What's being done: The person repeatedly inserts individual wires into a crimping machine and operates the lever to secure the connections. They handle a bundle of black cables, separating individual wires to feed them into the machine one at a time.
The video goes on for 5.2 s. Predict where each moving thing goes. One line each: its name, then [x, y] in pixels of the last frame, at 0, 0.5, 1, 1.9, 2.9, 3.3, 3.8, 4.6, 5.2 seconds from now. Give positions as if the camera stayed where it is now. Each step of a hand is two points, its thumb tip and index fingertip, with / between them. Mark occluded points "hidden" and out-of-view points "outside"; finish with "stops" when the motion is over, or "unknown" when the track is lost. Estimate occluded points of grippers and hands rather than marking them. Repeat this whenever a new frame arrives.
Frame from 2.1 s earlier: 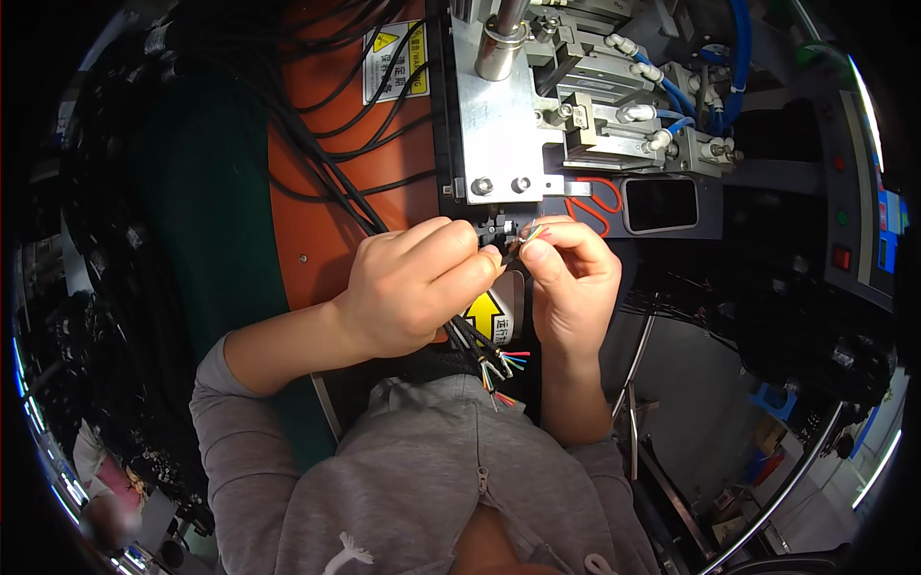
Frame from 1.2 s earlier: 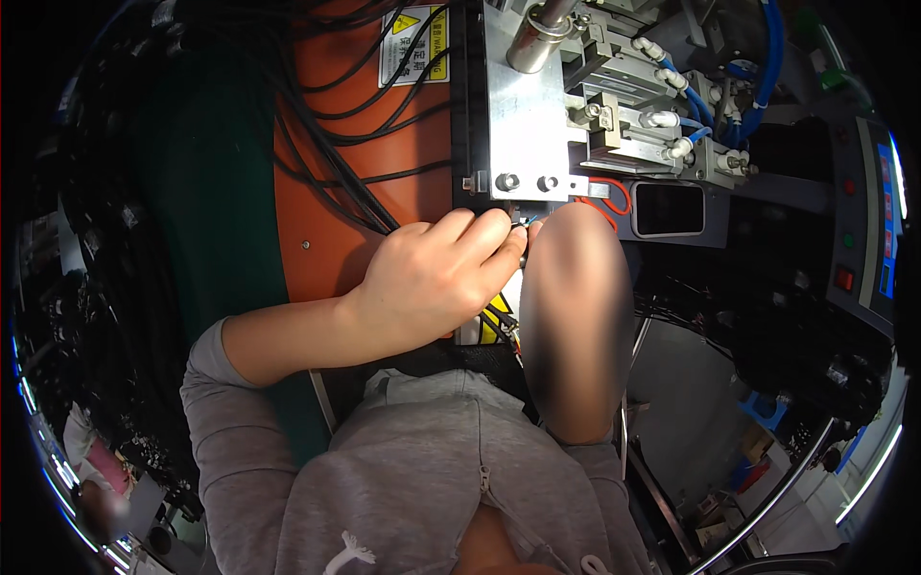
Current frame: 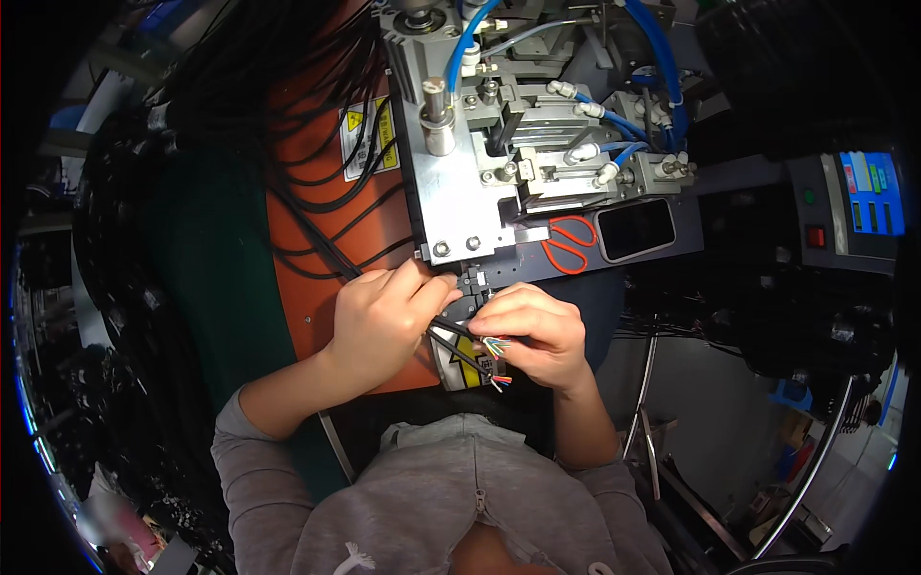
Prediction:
small bunch of black cables with colored wire ends: [343, 264] [368, 271] [354, 279] [359, 293] [353, 281] [366, 278] [359, 283] [359, 293] [359, 283]
left hand: [452, 301]/[449, 281] [464, 316]/[471, 295] [461, 314]/[464, 304] [459, 307]/[483, 281] [438, 314]/[450, 280] [477, 325]/[478, 300] [462, 309]/[460, 301] [452, 303]/[480, 280] [442, 304]/[453, 285]
right hand: [489, 341]/[476, 326] [476, 310]/[500, 295] [479, 296]/[499, 291] [502, 279]/[506, 282] [485, 342]/[485, 326] [492, 304]/[513, 286] [496, 290]/[511, 286] [500, 275]/[505, 279] [493, 263]/[497, 272]

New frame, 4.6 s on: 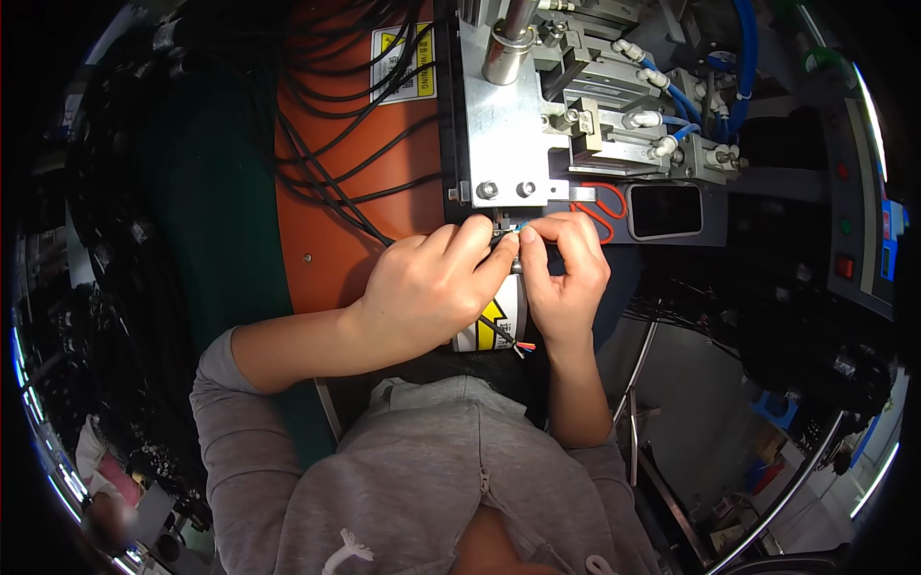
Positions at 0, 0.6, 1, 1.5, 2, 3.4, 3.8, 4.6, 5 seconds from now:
small bunch of black cables with colored wire ends: [373, 231] [374, 220] [384, 213] [386, 221] [376, 224] [349, 235] [350, 215] hidden hidden
black mesh cloth: hidden hidden hidden hidden hidden [465, 363] [465, 363] [493, 404] [561, 447]
left hand: [474, 255]/[509, 234] [463, 255]/[478, 236] [483, 264]/[489, 241] [505, 291]/[497, 270] [497, 270]/[501, 257] [462, 252]/[473, 238] [418, 276]/[428, 256] [448, 371]/[458, 363] [455, 362]/[460, 356]
right hand: [529, 232]/[535, 238] [521, 218]/[524, 229] [512, 297]/[525, 277] [504, 294]/[550, 265] [515, 256]/[536, 253] [521, 217]/[522, 227] [538, 303]/[540, 289] [445, 397]/[427, 318] [539, 423]/[551, 366]

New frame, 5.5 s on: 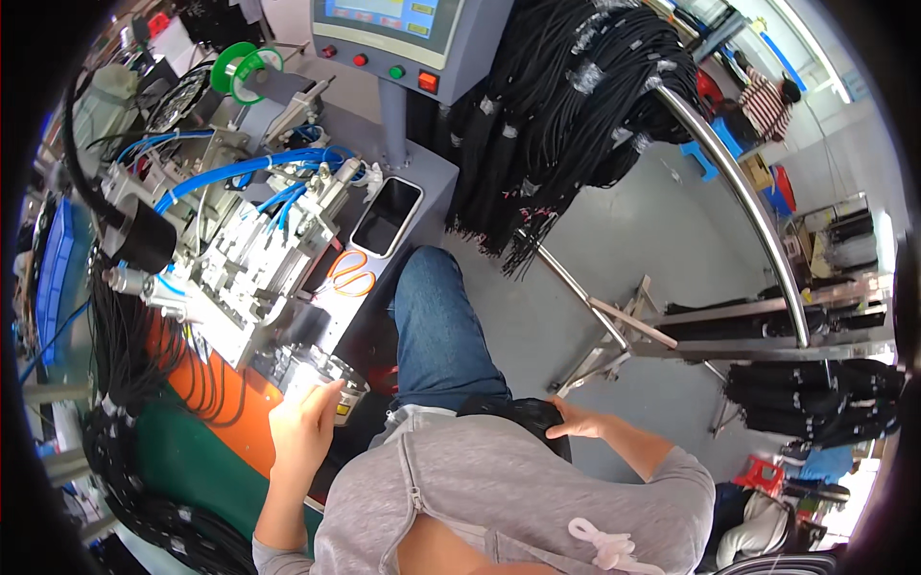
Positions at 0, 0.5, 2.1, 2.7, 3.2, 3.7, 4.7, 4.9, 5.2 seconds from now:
large tied bundle of black cables: hidden hidden [587, 99] [584, 112] [750, 177] hidden hidden hidden hidden
black mesh cloth: [521, 418] [452, 381] [452, 381] [452, 381] [452, 381] [452, 381] [452, 381] [452, 381] hidden
left hand: [334, 397]/[337, 386] [327, 402]/[333, 392] [351, 391]/[359, 374] [340, 411]/[344, 395] [321, 401]/[327, 385] [615, 407]/[557, 214] unknown
right hand: [543, 437]/[538, 404] [551, 430]/[541, 415] [570, 107]/[585, 106] [588, 64]/[593, 73] [806, 108]/[788, 106] unknown

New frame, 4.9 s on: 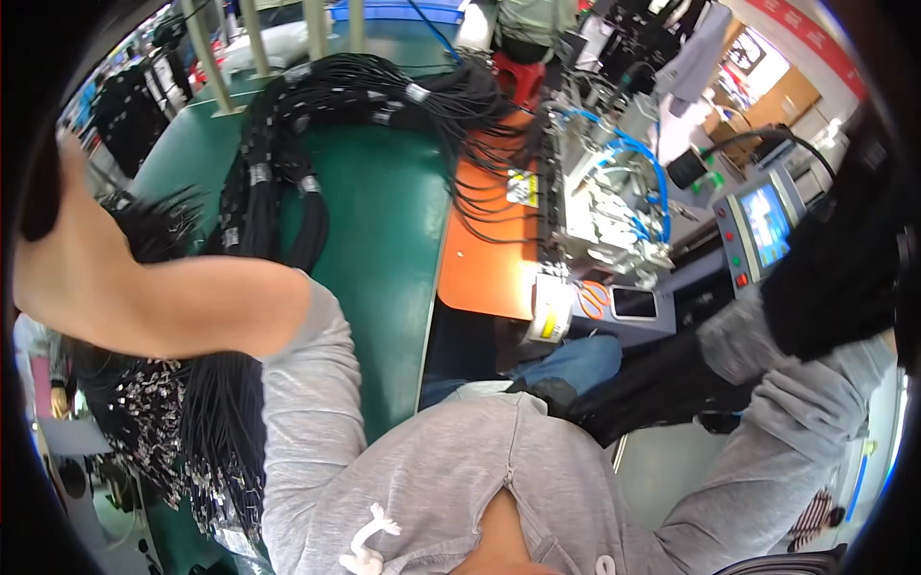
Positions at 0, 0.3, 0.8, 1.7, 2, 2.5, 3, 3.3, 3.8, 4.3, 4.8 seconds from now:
large tied bundle of black cables: [835, 266] [353, 77] [394, 75] [390, 189] [397, 191] [385, 181] [394, 172] [449, 153] [478, 210] [497, 194] [492, 173]
right hand: [874, 154]/[831, 98] outside [535, 294]/[479, 297] [448, 261]/[436, 265] [455, 232]/[448, 237] [400, 211]/[396, 218] [439, 216]/[437, 222] [527, 245]/[516, 252] [604, 280]/[546, 298] [514, 244]/[524, 233] [524, 244]/[536, 231]

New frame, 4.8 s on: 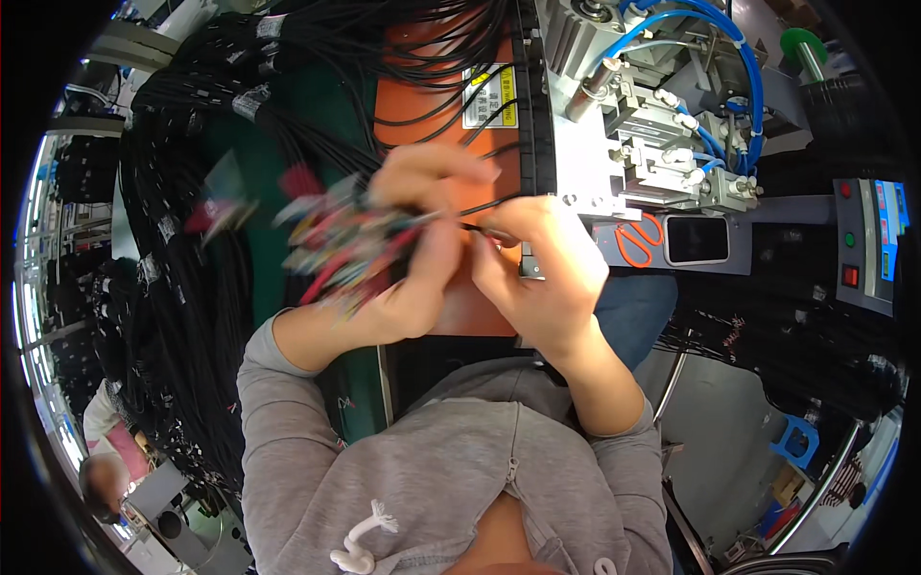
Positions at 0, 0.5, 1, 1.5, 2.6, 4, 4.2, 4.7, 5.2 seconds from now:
large tied bundle of black cables: [343, 161] [404, 190] [412, 196] [415, 210] [417, 219] [412, 207] [414, 210] [418, 226] [412, 212]
left hand: [467, 233]/[452, 205] [557, 321]/[564, 286] [554, 271]/[553, 253] [552, 275]/[557, 267] [549, 257]/[565, 243] [540, 268]/[548, 253] [546, 279]/[555, 264] [547, 271]/[570, 248] [550, 260]/[565, 245]
right hand: [475, 239]/[489, 220] [575, 319]/[588, 312] [566, 264]/[582, 260] [576, 278]/[589, 276] [590, 240]/[588, 247] [569, 252]/[587, 248] [573, 268]/[584, 269] [585, 249]/[589, 254] [582, 243]/[584, 254]

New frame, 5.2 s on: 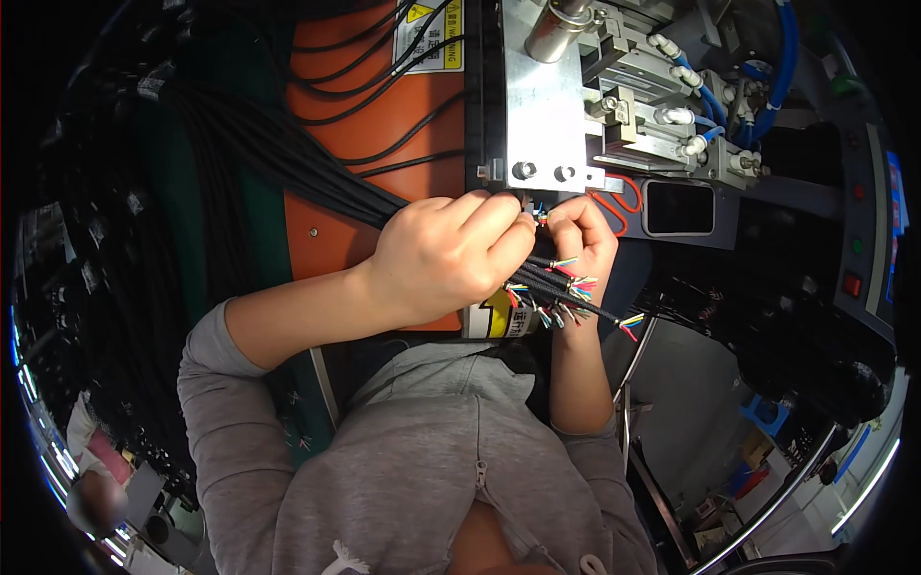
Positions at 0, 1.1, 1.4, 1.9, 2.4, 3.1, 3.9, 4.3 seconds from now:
left hand: [505, 236]/[525, 218] [512, 267]/[531, 227] [511, 267]/[517, 236] [504, 253]/[516, 243] [496, 245]/[536, 221] [490, 236]/[510, 220] [510, 257]/[523, 226] [506, 247]/[506, 233]
right hand: [547, 211]/[549, 225] [554, 266]/[590, 244] [529, 245]/[568, 231] [544, 251]/[564, 248] [552, 221]/[556, 221] [544, 207]/[552, 215] [534, 244]/[581, 224] [539, 231]/[558, 220]

